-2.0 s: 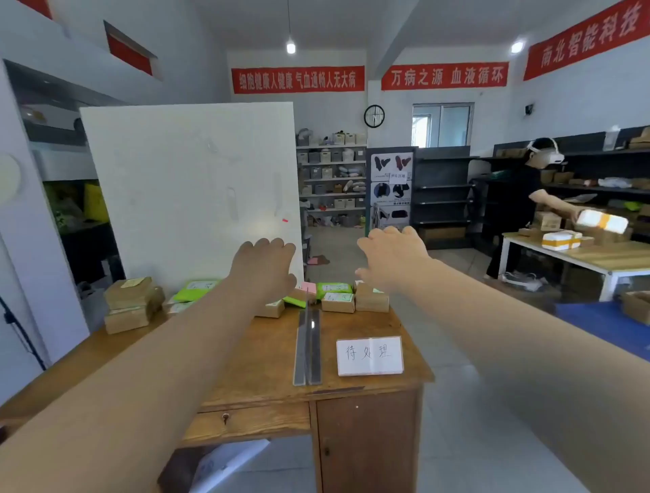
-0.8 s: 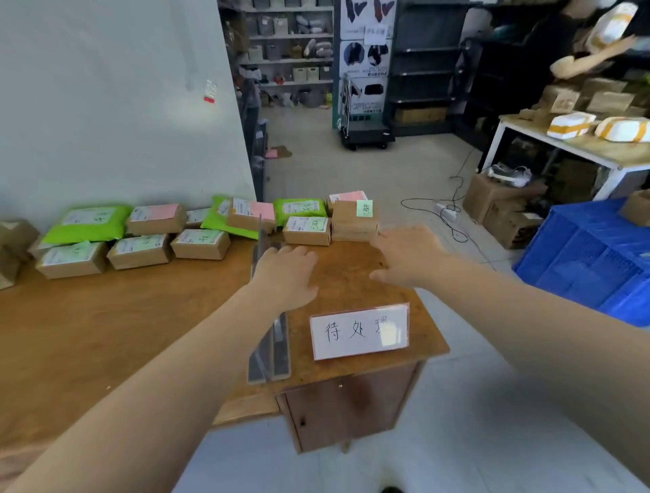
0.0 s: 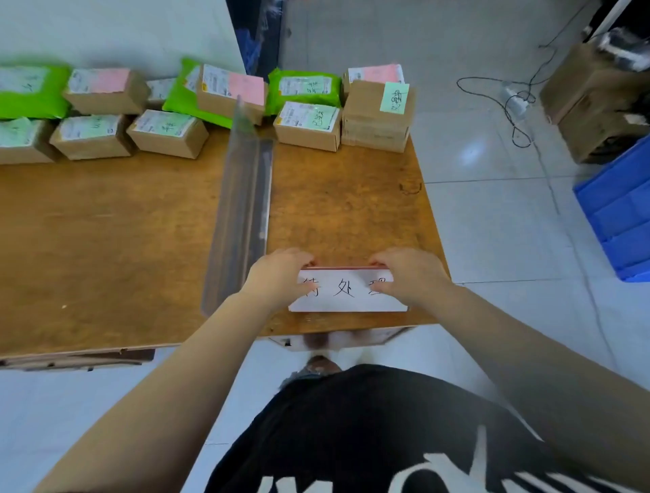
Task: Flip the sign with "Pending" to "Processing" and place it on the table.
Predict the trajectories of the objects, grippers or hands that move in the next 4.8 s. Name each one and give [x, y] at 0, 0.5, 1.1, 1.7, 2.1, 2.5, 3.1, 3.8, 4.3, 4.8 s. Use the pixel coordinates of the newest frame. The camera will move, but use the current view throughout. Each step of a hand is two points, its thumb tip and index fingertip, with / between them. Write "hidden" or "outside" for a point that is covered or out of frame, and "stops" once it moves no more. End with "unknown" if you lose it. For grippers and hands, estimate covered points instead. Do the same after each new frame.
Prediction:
white sign reading 待处理 (Pending): [346, 289] [342, 278] [346, 213] [342, 247] [343, 248] [342, 246] [345, 261] [341, 285] stops
white sign reading 处理中 (Processing): hidden [346, 296] [346, 296] [346, 296] [346, 296] [349, 292] [340, 311] [311, 360] [241, 385] [53, 462]
left hand: [318, 278]/[314, 252] [311, 264]/[310, 241] [311, 198]/[309, 180] [310, 237]/[311, 228] [310, 238]/[308, 227] [297, 254]/[288, 274] [287, 279]/[294, 299] [243, 325]/[253, 349] [126, 359]/[140, 377] outside
right hand: [364, 280]/[366, 261] [363, 268]/[364, 248] [366, 201]/[368, 177] [359, 236]/[361, 222] [364, 237]/[361, 223] [364, 237]/[364, 226] [365, 253]/[363, 238] [374, 280]/[363, 261] [325, 317]/[313, 345] [68, 434]/[74, 375]

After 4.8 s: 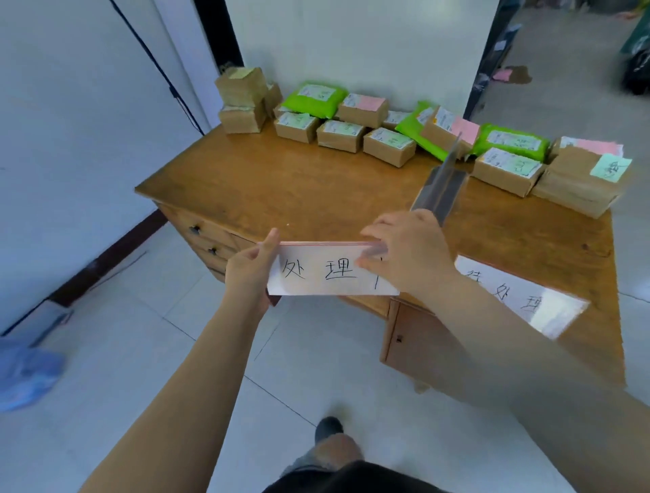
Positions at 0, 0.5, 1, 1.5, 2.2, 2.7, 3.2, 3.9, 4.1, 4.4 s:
white sign reading 处理中 (Processing): [335, 268] [299, 232] [300, 226] [315, 229] [351, 242] [351, 251] [375, 260] stops
white sign reading 已完成 (Completed): hidden hidden hidden [271, 226] [256, 213] [255, 213] [244, 206] [204, 200] [207, 196] [210, 188]
left hand: [276, 229]/[274, 254] [255, 193]/[248, 219] [266, 188]/[264, 205] [257, 189]/[259, 209] [222, 185]/[225, 199] [220, 182]/[224, 195] [215, 176]/[214, 189] [183, 171]/[180, 187] [184, 168]/[190, 184] [186, 166]/[193, 180]
right hand: [353, 255]/[360, 231] [281, 211]/[288, 209] [282, 201]/[290, 201] [294, 199]/[303, 199] [329, 213]/[337, 211] [335, 223]/[339, 220] [273, 200]/[290, 178] [211, 186]/[213, 187] [209, 180]/[212, 183] [214, 172]/[216, 173]

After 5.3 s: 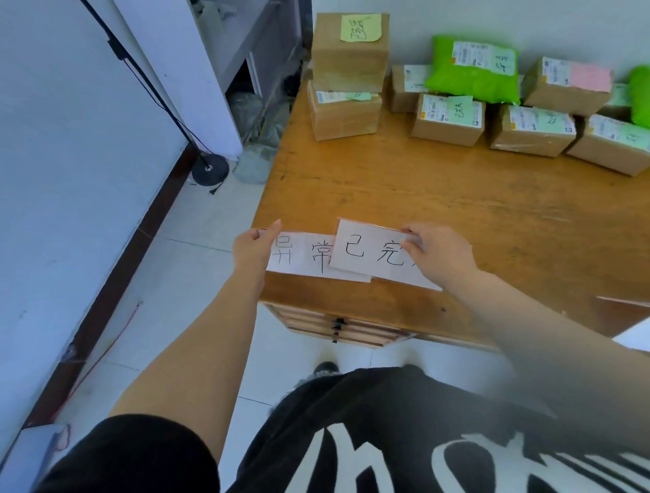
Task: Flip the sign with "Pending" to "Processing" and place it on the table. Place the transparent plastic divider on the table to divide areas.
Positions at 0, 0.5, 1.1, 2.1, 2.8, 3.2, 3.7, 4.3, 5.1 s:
white sign reading 已完成 (Completed): [388, 253] [377, 255] [454, 277] [529, 304] [529, 301] [535, 301] [564, 303] stops
left hand: [280, 220]/[273, 239] [280, 217]/[269, 234] [369, 249]/[368, 233] [488, 285]/[481, 260] [530, 290]/[525, 270] [553, 294]/[546, 274] outside outside outside
right hand: [407, 237]/[402, 227] [398, 237]/[395, 224] [470, 257]/[464, 245] [547, 284]/[549, 257] outside/[639, 290] outside/[634, 285] outside outside outside

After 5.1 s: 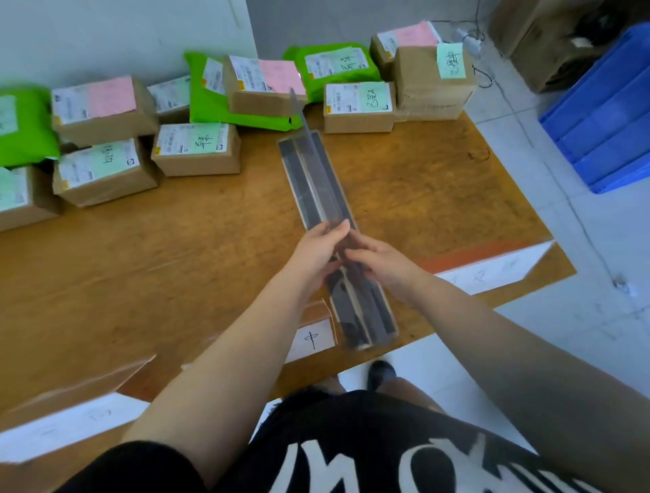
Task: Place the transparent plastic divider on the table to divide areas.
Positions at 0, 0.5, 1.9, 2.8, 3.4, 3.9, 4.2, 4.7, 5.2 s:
transparent plastic divider: [335, 239] [337, 238] [345, 230] [365, 248] outside outside outside outside outside
left hand: [348, 221]/[336, 223] [350, 229]/[339, 222] [339, 200]/[350, 217] [403, 253]/[384, 200] unknown
right hand: [340, 249]/[340, 224] [355, 248]/[337, 233] [363, 204]/[353, 215] [425, 255]/[386, 211] unknown

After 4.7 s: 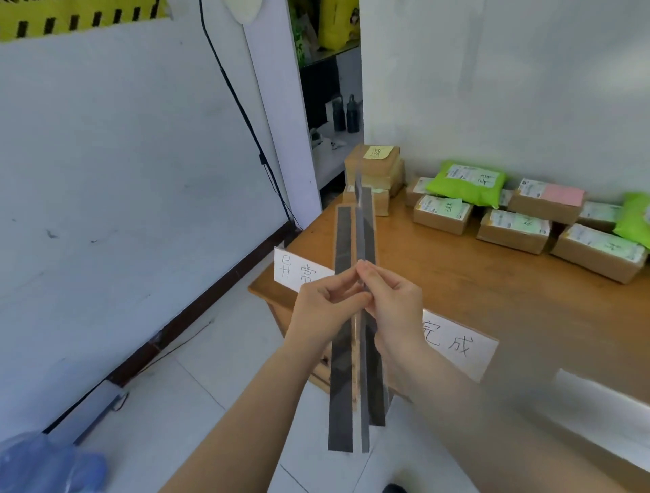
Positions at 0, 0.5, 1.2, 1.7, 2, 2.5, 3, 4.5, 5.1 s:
transparent plastic divider: [357, 305] [374, 289] [385, 284] [386, 287] [386, 287] [377, 266] stops
left hand: [372, 290]/[372, 262] [376, 251]/[380, 231] [379, 239]/[384, 225] [375, 250]/[386, 240] [381, 243]/[386, 236] [446, 252]/[458, 232] [640, 355]/outside outside outside
right hand: [359, 262]/[354, 260] [373, 233]/[370, 232] [380, 228]/[381, 227] [377, 248]/[384, 245] [378, 247]/[385, 243] [480, 269]/[491, 243] outside outside outside

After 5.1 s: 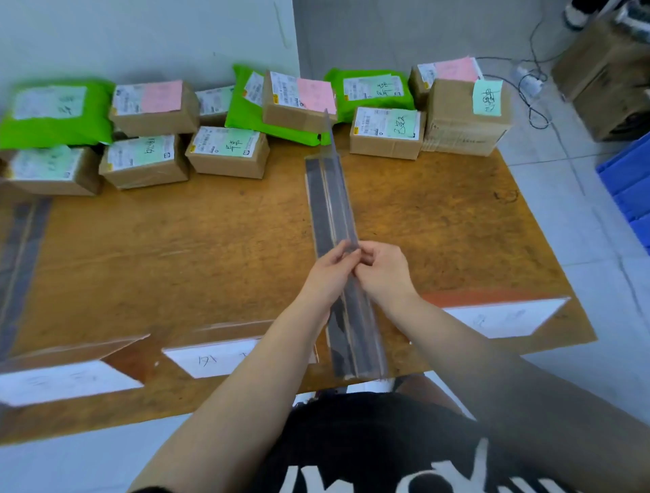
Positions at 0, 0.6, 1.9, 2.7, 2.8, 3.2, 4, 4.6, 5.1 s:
transparent plastic divider: [343, 259] [342, 266] [350, 253] [235, 255] [200, 283] [110, 340] [144, 325] [170, 327] [177, 315]
left hand: [361, 253]/[357, 240] [360, 257]/[343, 245] [337, 221]/[353, 247] [177, 346]/[168, 317] [119, 394]/[108, 362] outside [29, 330]/[45, 318] [74, 310]/[87, 306] [113, 330]/[120, 298]
right hand: [356, 264]/[337, 252] [356, 272]/[340, 260] [341, 231]/[324, 222] [165, 417]/[132, 333] [112, 481]/[69, 381] outside [9, 368]/outside [50, 339]/[15, 342] [96, 348]/[108, 307]

